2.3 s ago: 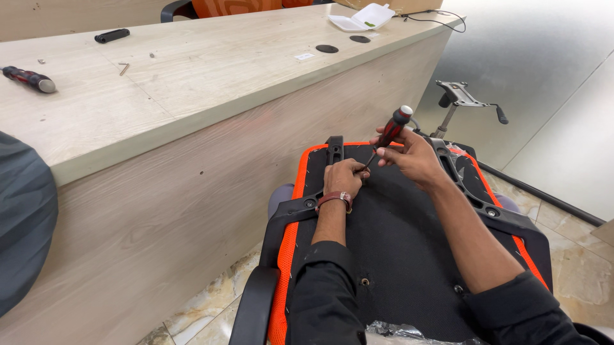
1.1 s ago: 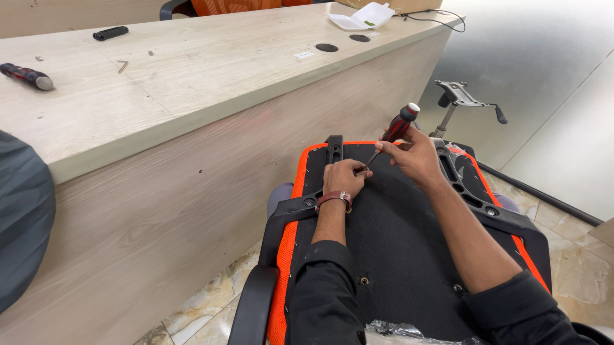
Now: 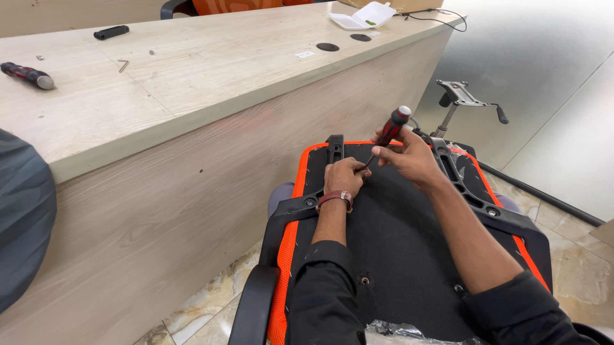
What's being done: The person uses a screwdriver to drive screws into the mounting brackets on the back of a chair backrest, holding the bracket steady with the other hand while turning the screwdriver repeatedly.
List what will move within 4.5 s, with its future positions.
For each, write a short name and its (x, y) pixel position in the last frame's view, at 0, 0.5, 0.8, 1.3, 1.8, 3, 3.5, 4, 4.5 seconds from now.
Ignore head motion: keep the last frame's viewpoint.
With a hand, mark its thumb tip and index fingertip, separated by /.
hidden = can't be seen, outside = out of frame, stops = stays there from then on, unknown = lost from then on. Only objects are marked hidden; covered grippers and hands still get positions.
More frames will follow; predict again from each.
right hand: (374, 149)/(378, 134) (377, 148)/(384, 135) (375, 148)/(384, 134) (376, 148)/(386, 135) (380, 145)/(390, 133) (385, 147)/(385, 127) stops

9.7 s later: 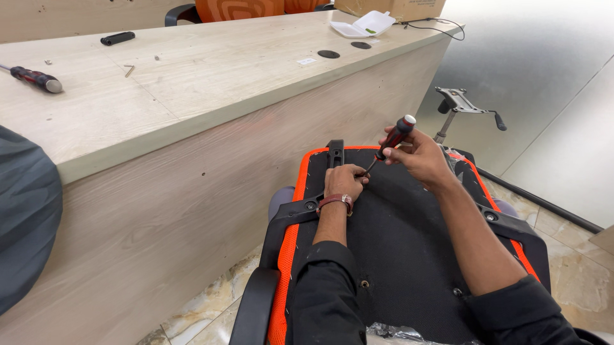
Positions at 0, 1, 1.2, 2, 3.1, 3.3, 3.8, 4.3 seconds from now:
right hand: (384, 151)/(387, 131) (383, 147)/(387, 131) (374, 150)/(385, 142) (378, 151)/(381, 136) (380, 152)/(383, 136) (375, 156)/(385, 143) (373, 156)/(383, 146) (371, 158)/(383, 152)

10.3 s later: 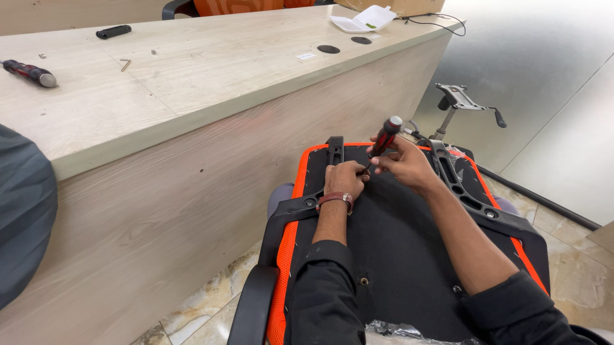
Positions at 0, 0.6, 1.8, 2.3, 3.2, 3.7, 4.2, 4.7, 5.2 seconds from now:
red and black screwdriver: (382, 144) (386, 142) (383, 140) (386, 142) (378, 139) (380, 142) (380, 147) (479, 131) (456, 137)
left hand: (365, 177)/(367, 176) (367, 176)/(367, 176) (367, 179)/(366, 180) (366, 179)/(365, 179) (364, 179)/(365, 180) (363, 179)/(365, 178) (366, 178)/(366, 180) (421, 182)/(420, 178) (386, 181)/(381, 173)
right hand: (372, 160)/(371, 138) (378, 158)/(379, 142) (370, 157)/(376, 142) (376, 159)/(374, 141) (364, 154)/(377, 144) (370, 158)/(371, 146) (368, 162)/(370, 149) (462, 139)/(466, 134) (443, 142)/(445, 137)

